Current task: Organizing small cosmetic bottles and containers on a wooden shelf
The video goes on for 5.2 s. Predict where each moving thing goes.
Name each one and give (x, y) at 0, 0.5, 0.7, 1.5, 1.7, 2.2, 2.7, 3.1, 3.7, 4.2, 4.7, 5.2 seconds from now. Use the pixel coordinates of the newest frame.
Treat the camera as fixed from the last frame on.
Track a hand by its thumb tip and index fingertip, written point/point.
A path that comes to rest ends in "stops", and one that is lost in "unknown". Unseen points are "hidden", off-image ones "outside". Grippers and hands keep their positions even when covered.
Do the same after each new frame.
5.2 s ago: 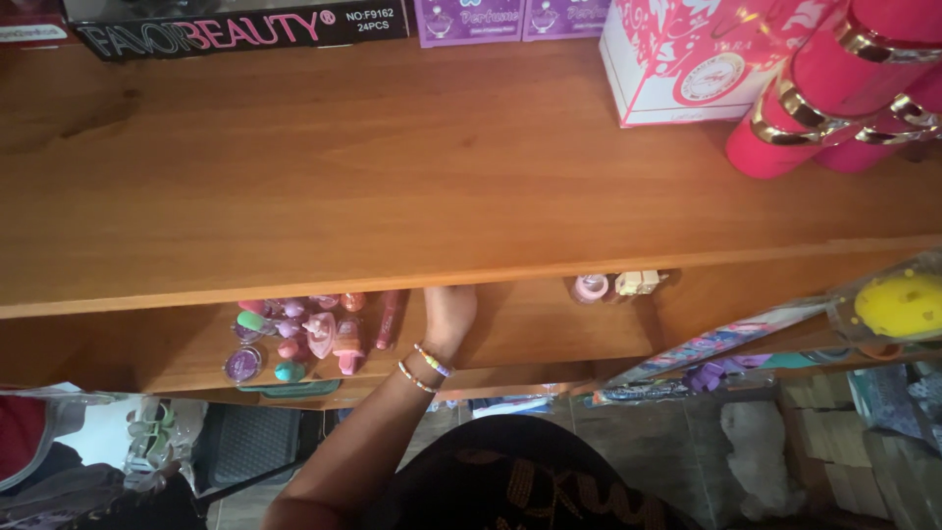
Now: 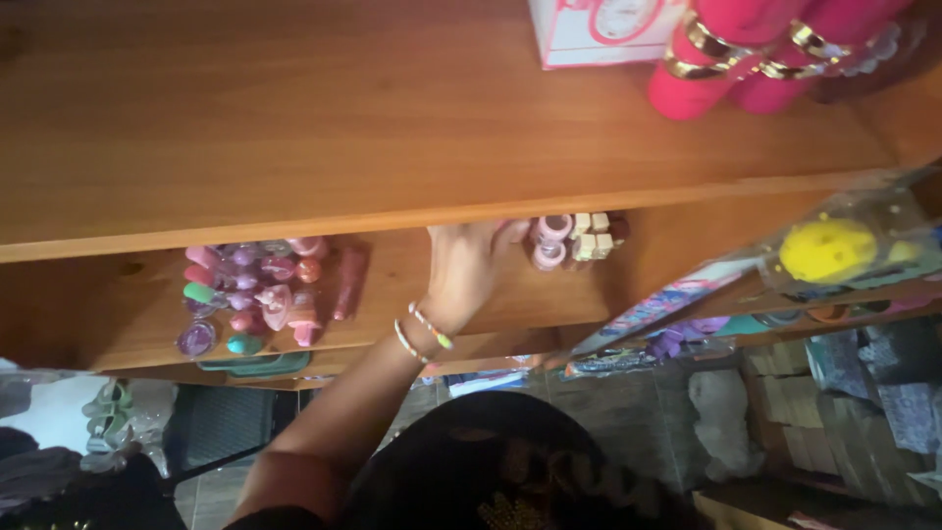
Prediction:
lip gloss with pale pink decorative cap: hidden hidden hidden hidden hidden hidden (414, 290) (525, 266) (526, 249) (526, 243) (524, 243) (518, 248)
left hand: (519, 225)/(507, 232) (389, 324)/(390, 308) (209, 321)/(196, 328) (138, 270)/(147, 262) (121, 270)/(136, 264) (128, 275)/(141, 269) (134, 281)/(143, 283) (123, 281)/(134, 278) (117, 280)/(133, 282) stops

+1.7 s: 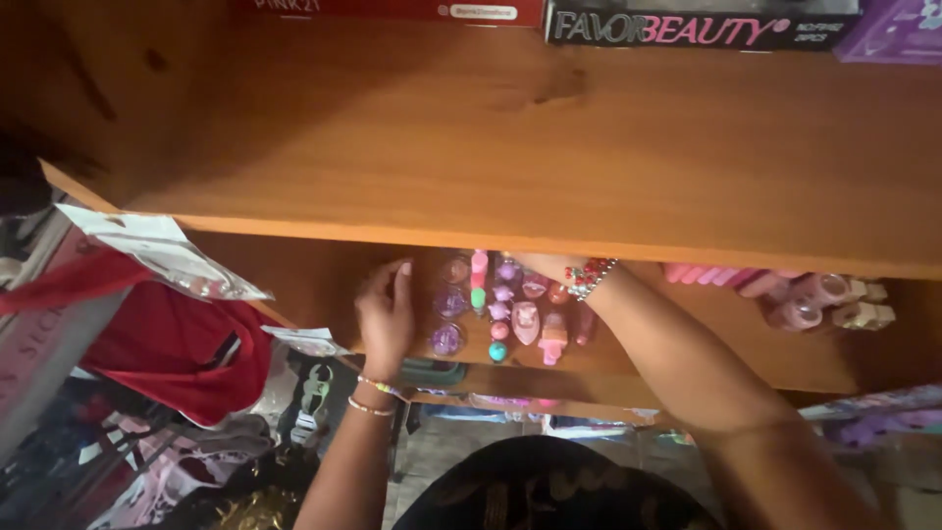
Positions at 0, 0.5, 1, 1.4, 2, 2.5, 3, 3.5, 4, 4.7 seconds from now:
lip gloss with pale pink decorative cap: hidden hidden (712, 327) (788, 319) (778, 302) (781, 297) (790, 296) (784, 301) stops
left hand: (407, 265)/(412, 261) (402, 270)/(406, 266) (402, 276)/(403, 278) (392, 275)/(393, 273) (384, 272)/(390, 276) (383, 272)/(391, 275) (385, 271)/(392, 276) (393, 271)/(397, 272) (396, 279)/(400, 280) (404, 283)/(409, 285)
right hand: (506, 251)/(488, 229) (518, 260)/(512, 234) (752, 329)/(736, 307) (845, 330)/(830, 311) (827, 308)/(817, 298) (826, 302)/(824, 294) (829, 317)/(821, 305) (708, 357)/(701, 348) (554, 291)/(543, 286) (504, 241)/(503, 238)

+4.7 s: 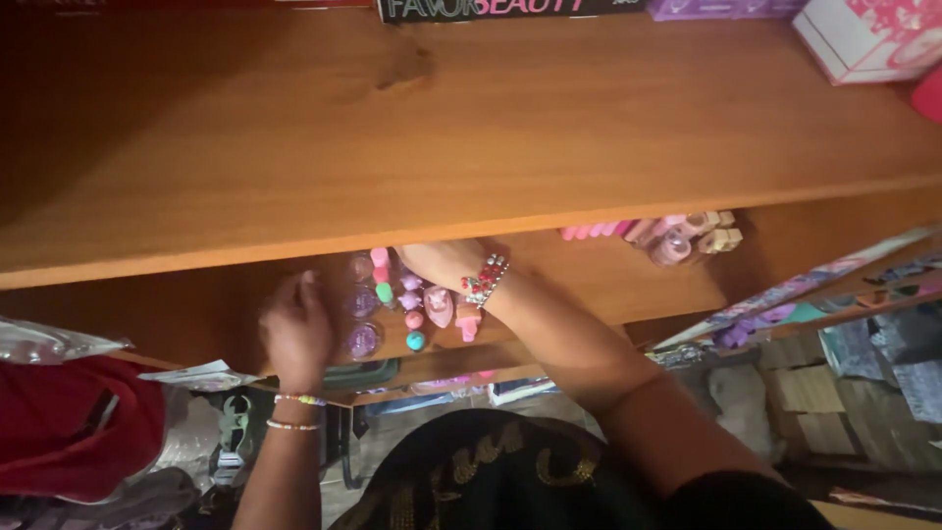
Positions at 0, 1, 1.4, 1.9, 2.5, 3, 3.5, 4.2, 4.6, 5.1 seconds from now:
lip gloss with pink cap: (381, 261) (381, 261) (381, 261) (381, 261) (381, 261) (381, 261) (383, 259) (356, 257) (385, 306) (526, 333)
left hand: (308, 277)/(314, 278) (310, 273)/(318, 279) (309, 274)/(315, 279) (306, 275)/(315, 279) (308, 276)/(311, 282) (312, 276)/(312, 282) (367, 265)/(388, 247) (368, 255)/(359, 245) (374, 302)/(357, 297) (536, 318)/(530, 296)
right hand: (399, 213)/(399, 211) (666, 227)/(658, 222) (653, 216)/(652, 228) (660, 227)/(659, 239) (638, 238)/(630, 246) (563, 279)/(559, 277) (567, 273)/(564, 270) (565, 273)/(565, 272) (568, 274)/(568, 274) (543, 360)/(539, 330)

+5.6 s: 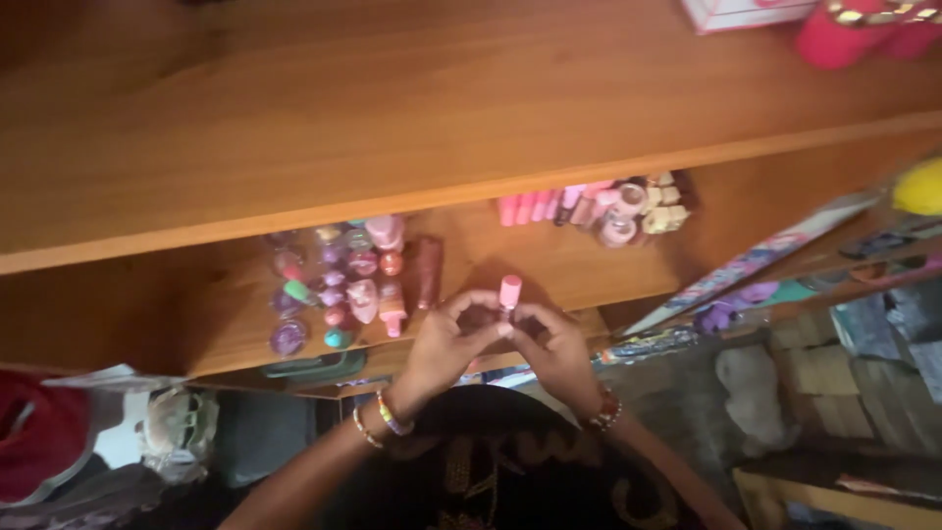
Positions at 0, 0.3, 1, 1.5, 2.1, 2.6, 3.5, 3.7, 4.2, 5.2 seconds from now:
lip gloss with pink cap: (508, 299) (532, 284) (546, 218) (547, 211) stops
lip gloss with mint green cap: (305, 294) (305, 294) (305, 294) (305, 294) (305, 294) (305, 294) (305, 294) (302, 299) (297, 318) (525, 219)
left hand: (515, 320)/(506, 295) (542, 300)/(533, 282) (555, 233)/(536, 222) (548, 230)/(537, 221) (548, 229)/(537, 223) (551, 231)/(540, 224) (353, 330)/(356, 339) (284, 317)/(264, 293) (302, 325)/(282, 325) (541, 226)/(526, 211)
right hand: (504, 327)/(510, 319) (534, 310)/(538, 297) (558, 306)/(563, 292) (561, 312)/(565, 289) (568, 317)/(568, 293) (566, 316)/(565, 291) (576, 308)/(558, 294) (581, 313)/(561, 297) (563, 314)/(558, 299) (562, 308)/(558, 287)

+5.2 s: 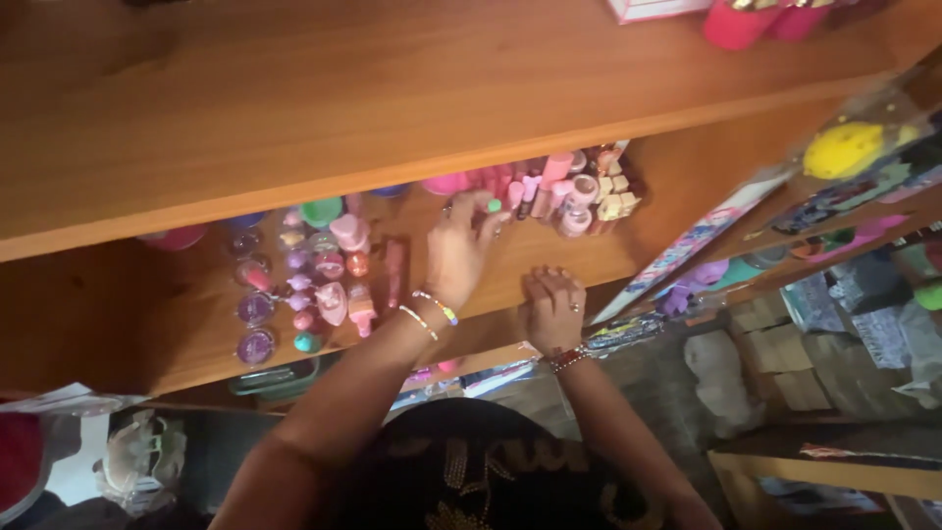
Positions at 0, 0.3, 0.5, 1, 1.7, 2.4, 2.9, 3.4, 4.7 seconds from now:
lip gloss with mint green cap: (492, 211) (496, 207) (495, 209) (509, 222) (535, 251) (498, 215) (498, 208) stops
left hand: (506, 213)/(491, 200) (509, 210)/(496, 199) (507, 213)/(492, 201) (503, 237)/(487, 220) (510, 244)/(517, 243) (499, 233)/(493, 228) (497, 228)/(489, 226) (499, 225)/(490, 223) (465, 323)/(458, 324)

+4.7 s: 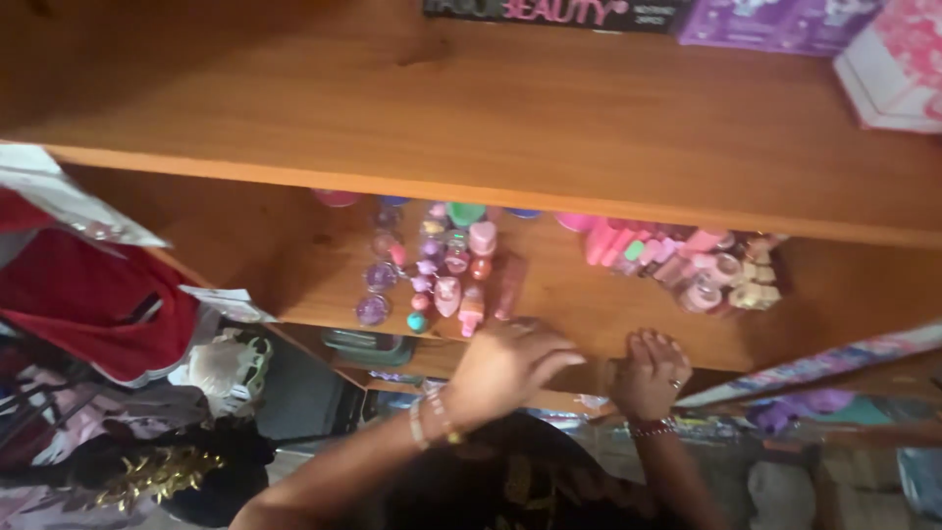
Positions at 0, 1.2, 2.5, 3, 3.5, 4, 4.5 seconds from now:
lip gloss with coral red cap: (400, 262) (442, 287) (615, 255) stops
left hand: (584, 357)/(575, 355) (445, 294)/(433, 264) (619, 262)/(611, 246) (613, 314)/(596, 287) (461, 355)/(393, 277) (421, 268)/(423, 241) (418, 249)/(418, 241)
right hand: (623, 343)/(628, 330) (618, 358)/(636, 326) (630, 354)/(634, 326) (625, 360)/(626, 325) (475, 282)/(517, 227) (508, 276)/(525, 241) (518, 274)/(527, 248)

